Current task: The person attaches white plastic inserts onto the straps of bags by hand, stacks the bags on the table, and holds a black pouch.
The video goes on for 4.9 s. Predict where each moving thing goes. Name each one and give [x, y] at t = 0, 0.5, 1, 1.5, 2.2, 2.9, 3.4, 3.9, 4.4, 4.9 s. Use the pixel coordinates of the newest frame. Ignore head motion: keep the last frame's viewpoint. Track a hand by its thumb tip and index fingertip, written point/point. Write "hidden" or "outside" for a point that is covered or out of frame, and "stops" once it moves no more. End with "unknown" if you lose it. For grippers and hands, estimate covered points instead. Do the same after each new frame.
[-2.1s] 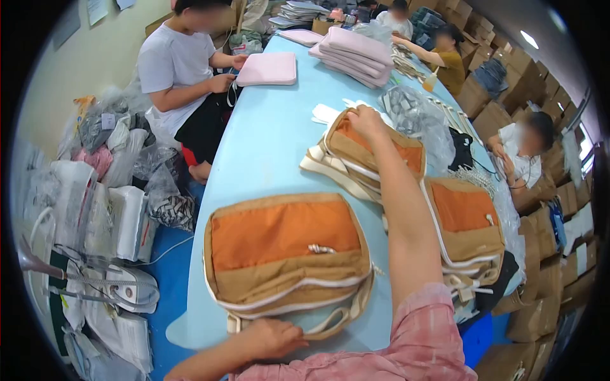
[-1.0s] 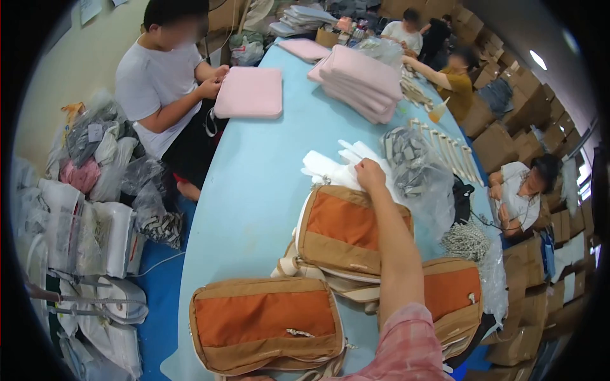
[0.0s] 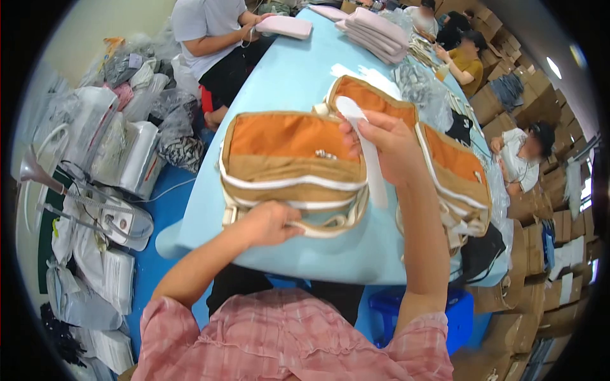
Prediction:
white plastic insert strip: [367, 148] [322, 266] [298, 233] [333, 256] [321, 221] [312, 232] [307, 240] [309, 231] [306, 228] [305, 246]
left hand: [300, 234]/[295, 224] [302, 214]/[296, 212] [299, 207]/[293, 202] [296, 211]/[289, 207] [300, 207]/[296, 207] [306, 218]/[302, 198] [309, 224]/[306, 215] [309, 225]/[308, 222] [307, 221]/[296, 207] [306, 223]/[303, 217]
right hand: [359, 121]/[341, 116] [323, 246]/[313, 242] [296, 211]/[290, 204] [339, 246]/[337, 248] [337, 232]/[323, 221] [320, 251]/[321, 239] [312, 263]/[308, 255] [307, 241]/[314, 231] [306, 247]/[306, 240] [309, 269]/[312, 254]

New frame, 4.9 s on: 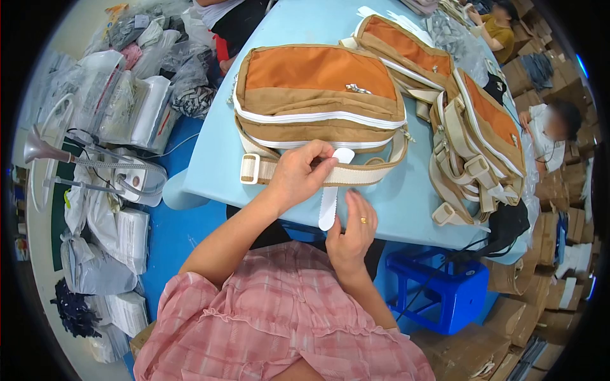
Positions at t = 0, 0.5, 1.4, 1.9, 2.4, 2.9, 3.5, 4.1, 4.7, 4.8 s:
white plastic insert strip: [331, 190] [330, 191] [347, 194] [362, 206] [355, 207] [355, 208] [354, 210] [354, 208] [349, 197] [347, 196]
left hand: [333, 163]/[330, 156] [334, 162]/[331, 154] [341, 183]/[341, 152] [347, 194]/[372, 189] [351, 202]/[352, 199] [342, 210]/[346, 206] [346, 208]/[342, 204] [346, 209]/[346, 204] [337, 166]/[337, 147] [331, 165]/[329, 142]
right hand: [334, 218]/[339, 200] [316, 203]/[339, 192] [347, 218]/[364, 201] [359, 210]/[368, 202] [362, 216]/[365, 209] [363, 233]/[361, 217] [376, 255]/[369, 246] [373, 231]/[363, 223] [355, 235]/[358, 224] [354, 233]/[355, 221]

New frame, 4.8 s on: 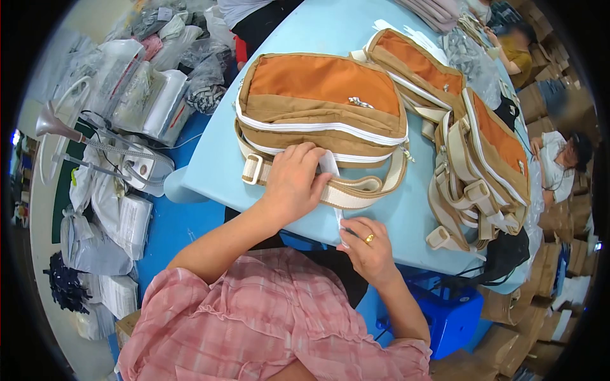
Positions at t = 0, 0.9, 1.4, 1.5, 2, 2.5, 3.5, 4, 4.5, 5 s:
white plastic insert strip: [337, 210] [342, 162] [338, 168] [337, 166] [328, 180] [330, 185] [331, 165] [329, 174] stops
left hand: [325, 176]/[324, 154] [340, 172]/[331, 160] [337, 169]/[336, 163] [337, 166]/[333, 161] [322, 163]/[317, 158] [329, 171]/[328, 167] [327, 165]/[325, 163] [328, 174]/[328, 170] stops
right hand: [342, 247]/[343, 235] [328, 221]/[322, 220] [324, 217]/[319, 210] [325, 210]/[322, 204] [341, 191]/[339, 189] [330, 189]/[324, 188] [312, 227]/[308, 223] [325, 200]/[323, 194] [331, 180]/[329, 182] [332, 179]/[329, 183]

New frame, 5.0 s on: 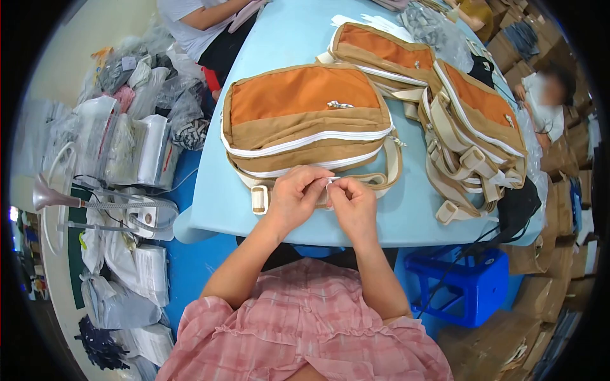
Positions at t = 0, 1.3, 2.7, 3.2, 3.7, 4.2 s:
white plastic insert strip: [330, 183] [329, 195] [332, 188] [327, 186] [325, 190] [330, 185]
left hand: [324, 181]/[328, 176] [326, 182]/[324, 181] [332, 199]/[321, 193] [331, 201]/[327, 191] [330, 204]/[323, 187] [324, 198]/[318, 176]
right hand: [330, 186]/[329, 190] [340, 186]/[342, 179] [341, 196]/[336, 190] [341, 199]/[334, 188] [332, 198]/[328, 187] [336, 197]/[338, 183]

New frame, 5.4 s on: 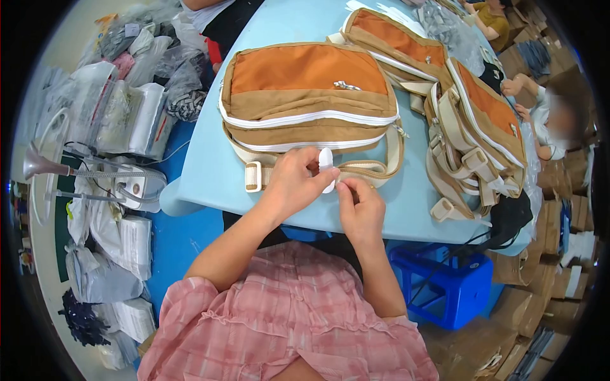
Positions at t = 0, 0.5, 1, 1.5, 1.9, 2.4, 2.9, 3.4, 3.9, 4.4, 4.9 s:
left hand: [331, 171]/[321, 169] [324, 171]/[321, 170] [329, 184]/[328, 176] [328, 186]/[327, 178] [323, 180]/[317, 171] [320, 172]/[313, 162] [309, 183]/[308, 167] [322, 191]/[327, 190] [314, 183]/[325, 165] [315, 179]/[322, 167] [328, 171]/[321, 168]
right hand: [340, 186]/[344, 183] [332, 181]/[337, 186] [337, 181]/[338, 173] [332, 186]/[333, 182] [333, 183]/[332, 179] [329, 178]/[336, 178] [342, 160]/[341, 151] [337, 172]/[332, 160] [335, 171]/[337, 164] [341, 164]/[344, 160] [348, 177]/[352, 162]

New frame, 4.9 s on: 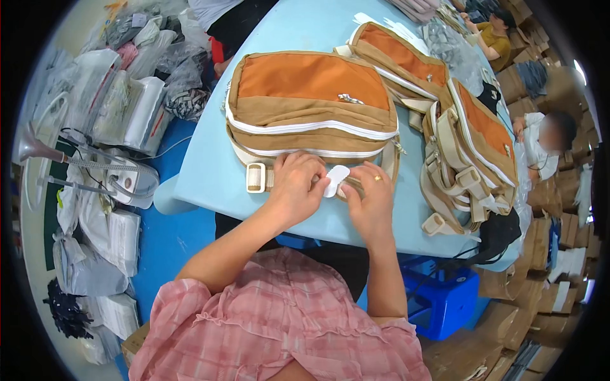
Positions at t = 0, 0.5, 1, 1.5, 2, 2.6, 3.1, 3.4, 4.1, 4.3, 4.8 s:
white plastic insert strip: [335, 181] [331, 172] [324, 168] [331, 178] [326, 174] [329, 177] [331, 170] [327, 171] [324, 177] [325, 176] [328, 188]
left hand: [327, 182]/[321, 178] [329, 179]/[323, 174] [325, 174]/[324, 172] [330, 186]/[322, 182] [327, 184]/[326, 178] [329, 188]/[328, 178] [326, 186]/[322, 175] [324, 178]/[319, 160] [329, 217]/[323, 200] [326, 207]/[328, 205] [318, 193]/[322, 184]
right hand: [346, 188]/[351, 174] [336, 192]/[343, 190] [338, 193]/[340, 193] [338, 186]/[339, 187] [338, 185]/[338, 185] [336, 189]/[334, 185] [335, 189]/[338, 188] [334, 183]/[339, 178] [330, 181]/[337, 170] [333, 177]/[338, 174] [340, 186]/[338, 184]

